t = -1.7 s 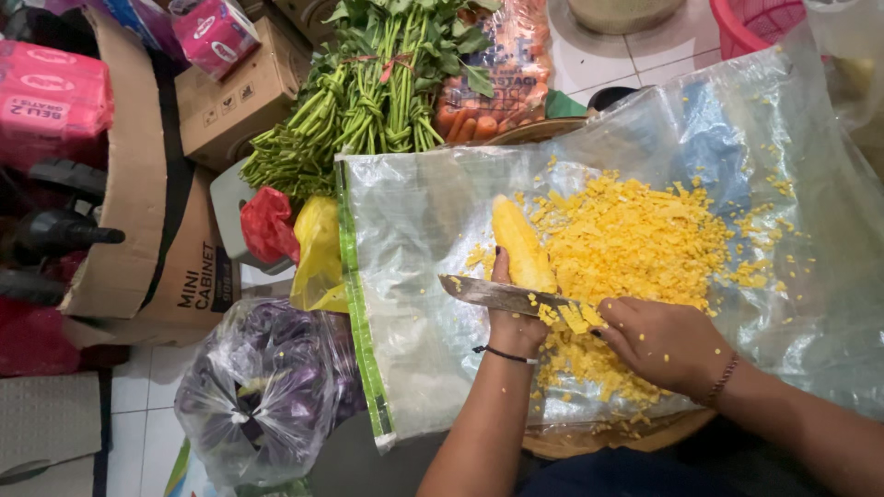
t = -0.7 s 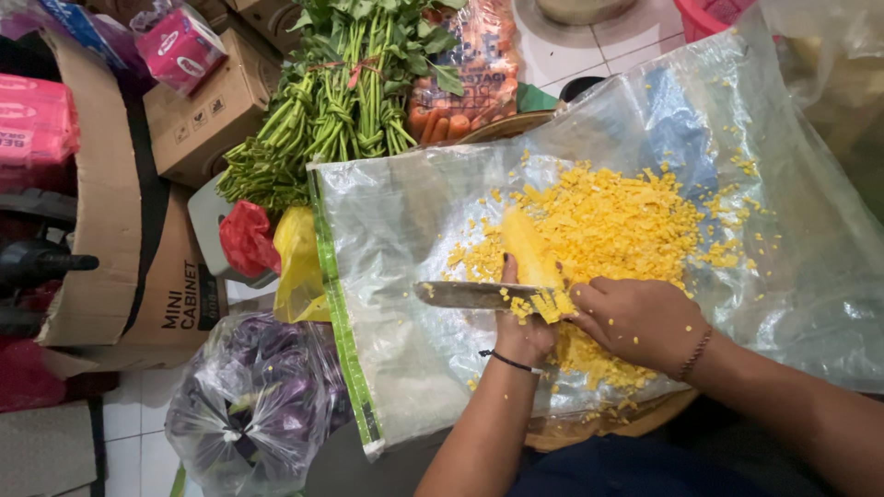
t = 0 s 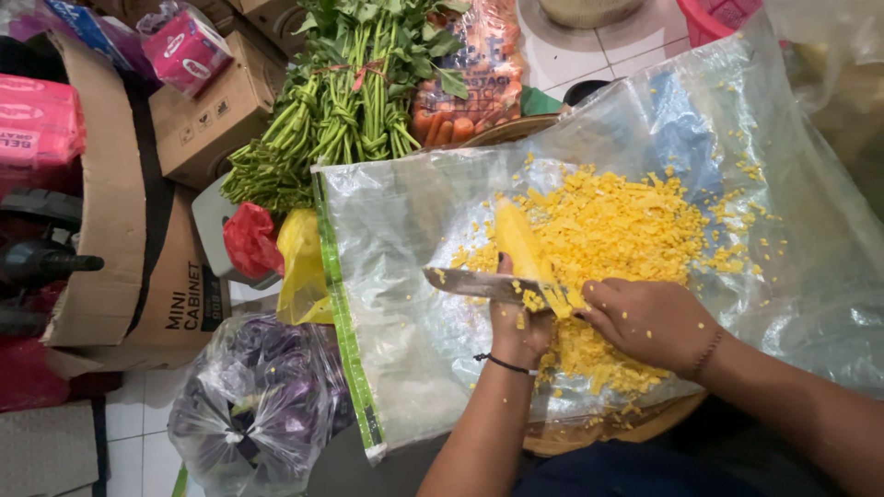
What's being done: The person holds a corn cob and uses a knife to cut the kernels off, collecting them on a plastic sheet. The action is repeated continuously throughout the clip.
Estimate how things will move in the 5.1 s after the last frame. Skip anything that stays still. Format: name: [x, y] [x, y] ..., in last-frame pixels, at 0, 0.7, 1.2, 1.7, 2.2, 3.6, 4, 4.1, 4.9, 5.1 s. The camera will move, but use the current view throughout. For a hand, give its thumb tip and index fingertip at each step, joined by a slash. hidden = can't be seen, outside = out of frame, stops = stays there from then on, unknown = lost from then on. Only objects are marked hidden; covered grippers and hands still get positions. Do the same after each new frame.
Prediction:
yellow corn cob: [526, 255] [537, 252] [539, 251] [553, 253] [579, 267] [562, 251] [558, 251] [562, 253] [574, 264] [549, 249]
steel kitchen knife: [497, 287] [506, 272] [515, 264] [523, 240] [539, 203] [513, 247] [516, 241] [516, 240] [537, 208] [523, 242]
left hand: [501, 258]/[526, 247] [512, 260]/[539, 254] [517, 261]/[541, 256] [530, 261]/[555, 249] [559, 271]/[574, 257] [534, 263]/[560, 253] [536, 255]/[556, 247] [540, 263]/[560, 253] [549, 268]/[564, 252] [529, 254]/[549, 245]
right hand: [584, 316]/[598, 305] [589, 302]/[601, 294] [594, 292]/[604, 284] [601, 276]/[614, 268] [612, 239]/[626, 240] [589, 276]/[602, 269] [592, 273]/[607, 268] [591, 269]/[603, 265] [606, 245]/[617, 245] [600, 271]/[614, 268]

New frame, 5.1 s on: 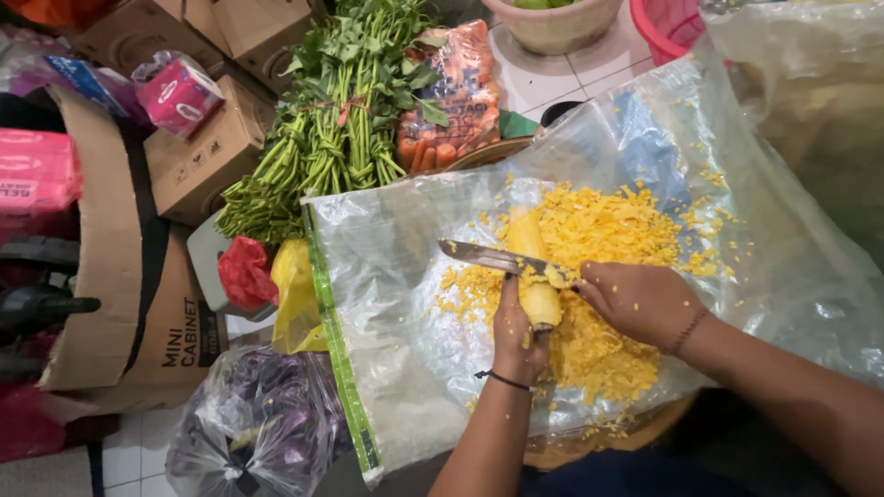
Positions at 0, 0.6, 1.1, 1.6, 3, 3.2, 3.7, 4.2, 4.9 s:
yellow corn cob: [532, 268] [558, 279] [557, 279] [525, 268] [493, 276] [513, 276] [517, 274] [528, 273] [548, 276]
steel kitchen knife: [506, 262] [515, 235] [519, 227] [508, 249] [482, 324] [480, 317] [488, 302] [493, 286] [503, 259]
left hand: [513, 274]/[531, 264] [535, 287]/[554, 277] [536, 285]/[551, 269] [514, 270]/[499, 251] [468, 269]/[502, 275] [495, 277]/[517, 275] [502, 281]/[521, 277] [519, 287]/[531, 280] [533, 284]/[552, 284]
right hand: [581, 287]/[594, 283] [586, 265]/[599, 263] [590, 258]/[601, 256] [591, 279]/[594, 282] [569, 349]/[573, 330] [566, 344]/[572, 327] [572, 332]/[579, 320] [570, 318]/[580, 309] [578, 294]/[592, 288]

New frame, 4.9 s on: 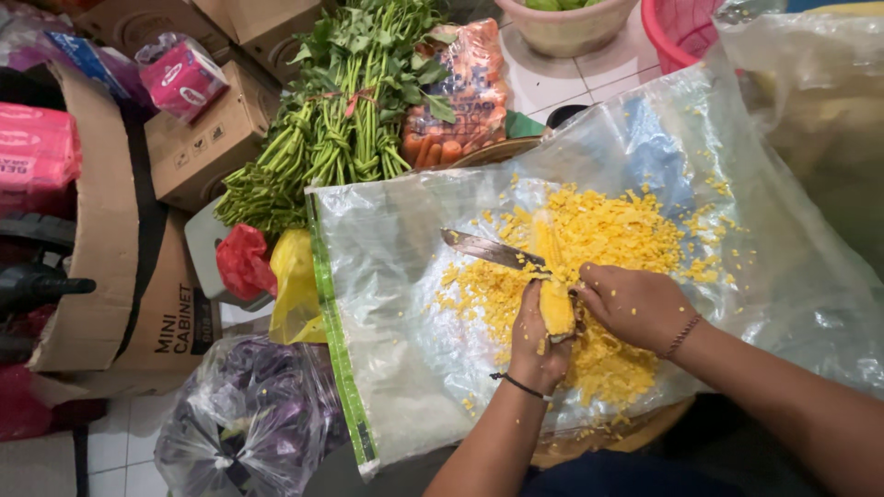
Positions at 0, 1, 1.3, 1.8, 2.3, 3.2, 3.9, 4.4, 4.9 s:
yellow corn cob: [551, 273] [578, 296] [512, 268] [506, 273] [518, 272] [542, 273] [552, 274] [520, 271] [509, 271]
steel kitchen knife: [507, 255] [537, 207] [504, 267] [484, 316] [488, 304] [501, 269] [519, 234] [528, 226] [488, 308]
left hand: [535, 281]/[555, 282] [563, 293]/[575, 292] [505, 279]/[506, 276] [487, 276]/[498, 265] [500, 281]/[508, 264] [529, 286]/[534, 267] [533, 283]/[538, 261] [514, 278]/[501, 252] [496, 281]/[492, 256]
right hand: [581, 292]/[594, 286] [599, 249]/[609, 248] [590, 304]/[593, 290] [573, 340]/[577, 327] [576, 333]/[577, 318] [578, 298]/[587, 291] [589, 271]/[600, 268] [604, 263]/[607, 254] [568, 333]/[576, 322]

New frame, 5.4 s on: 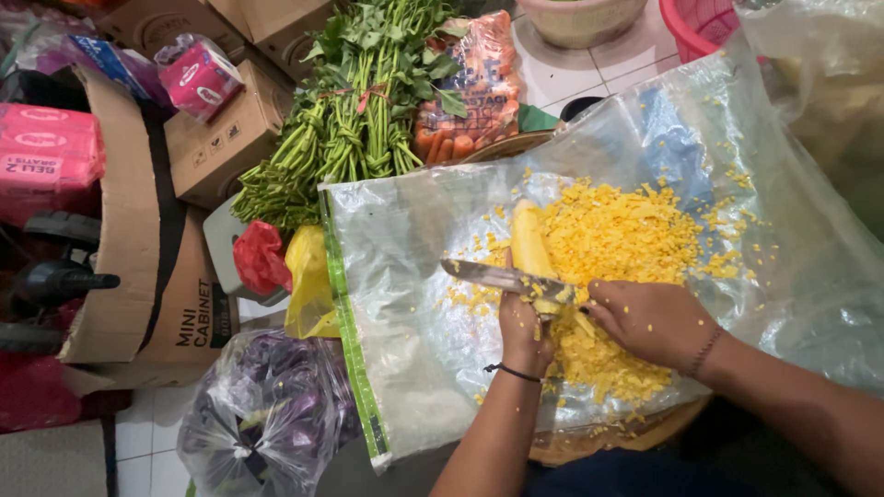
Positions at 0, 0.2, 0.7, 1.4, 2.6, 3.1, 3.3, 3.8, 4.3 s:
yellow corn cob: [535, 258] [552, 266] [558, 265] [508, 259] [524, 260] [524, 261] [542, 263] [553, 265] [552, 264]
steel kitchen knife: [510, 280] [514, 264] [517, 254] [504, 302] [498, 307] [501, 301] [500, 292] [506, 276] [510, 264]
left hand: [517, 272]/[516, 250] [536, 274]/[543, 255] [542, 278]/[550, 258] [488, 265]/[508, 254] [508, 274]/[530, 271] [510, 277]/[528, 270] [523, 279]/[545, 273] [532, 279]/[554, 276] [534, 283]/[557, 279]
right hand: [591, 311]/[602, 304] [592, 294]/[603, 288] [591, 283]/[604, 277] [594, 329]/[599, 318] [582, 334]/[594, 322] [583, 327]/[596, 314] [577, 319]/[592, 309] [588, 304]/[603, 297] [588, 292]/[605, 285]

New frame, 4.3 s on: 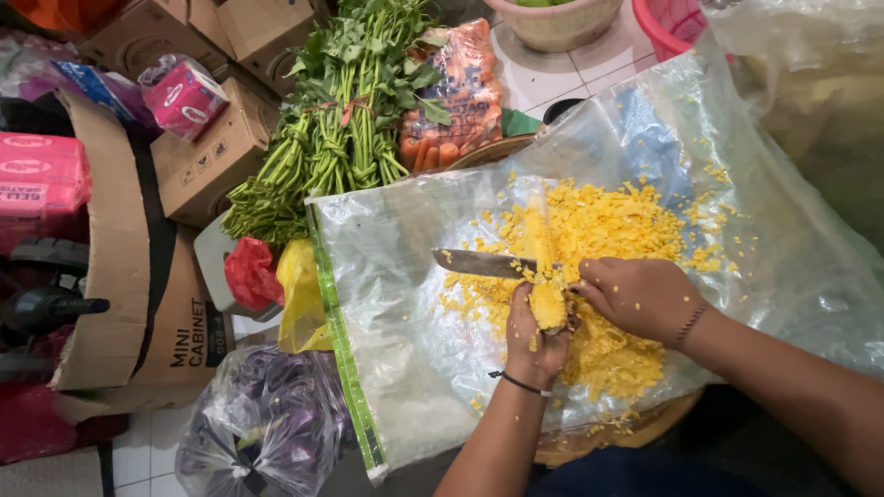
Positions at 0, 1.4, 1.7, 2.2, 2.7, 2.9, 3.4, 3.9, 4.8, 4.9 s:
yellow corn cob: [543, 264] [565, 269] [553, 268] [487, 261] [511, 264] [515, 263] [511, 264] [501, 259] [556, 265] [548, 265]
steel kitchen knife: [500, 265] [533, 223] [542, 184] [492, 318] [489, 311] [485, 307] [491, 305] [494, 302] [502, 257] [502, 259]
left hand: [526, 283]/[548, 278] [547, 282]/[563, 276] [541, 279]/[551, 274] [468, 267]/[494, 264] [498, 276]/[508, 267] [497, 275]/[512, 268] [495, 276]/[512, 268] [485, 272]/[501, 264] [540, 281]/[549, 275] [532, 280]/[542, 273]
right hand: [578, 289]/[594, 282] [602, 249]/[619, 247] [620, 224]/[634, 228] [579, 337]/[581, 322] [572, 329]/[577, 315] [565, 327]/[576, 314] [571, 321]/[582, 310] [578, 323]/[589, 314] [577, 282]/[593, 277] [579, 283]/[594, 277]

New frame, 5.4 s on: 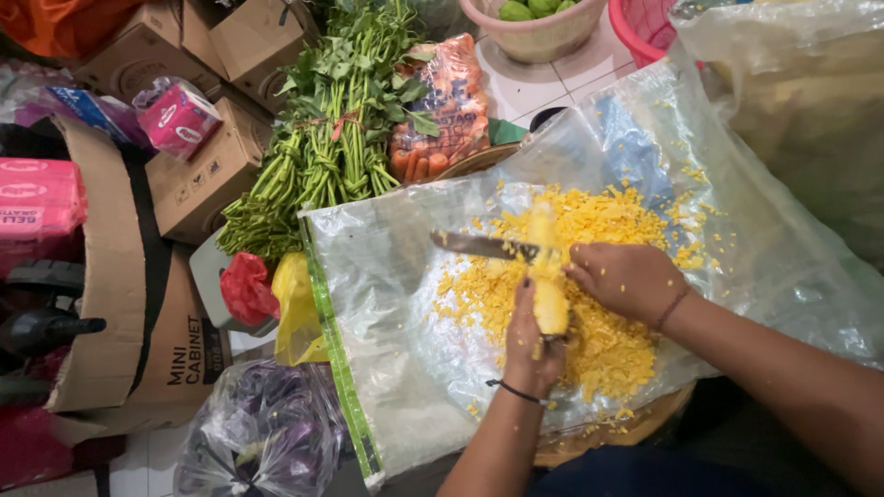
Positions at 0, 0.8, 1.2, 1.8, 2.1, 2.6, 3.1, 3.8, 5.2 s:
yellow corn cob: [547, 269] [549, 274] [493, 259] [542, 262] [509, 257] [528, 266] [487, 254] [474, 269] [504, 272]
steel kitchen knife: [497, 248] [511, 227] [488, 306] [488, 277] [489, 294] [494, 268] [496, 260] [479, 329] [485, 308]
left hand: [529, 285]/[539, 275] [532, 290]/[539, 280] [475, 275]/[483, 258] [523, 286]/[534, 274] [490, 283]/[508, 270] [513, 282]/[526, 273] [477, 272]/[499, 268] [453, 272]/[484, 267] [487, 286]/[508, 281]
right hand: [569, 273]/[583, 267] [580, 252]/[597, 248] [573, 323]/[584, 315] [560, 302]/[578, 294] [567, 313]/[585, 307] [566, 290]/[583, 283] [584, 286]/[583, 270] [564, 345]/[569, 326] [560, 328]/[574, 318]

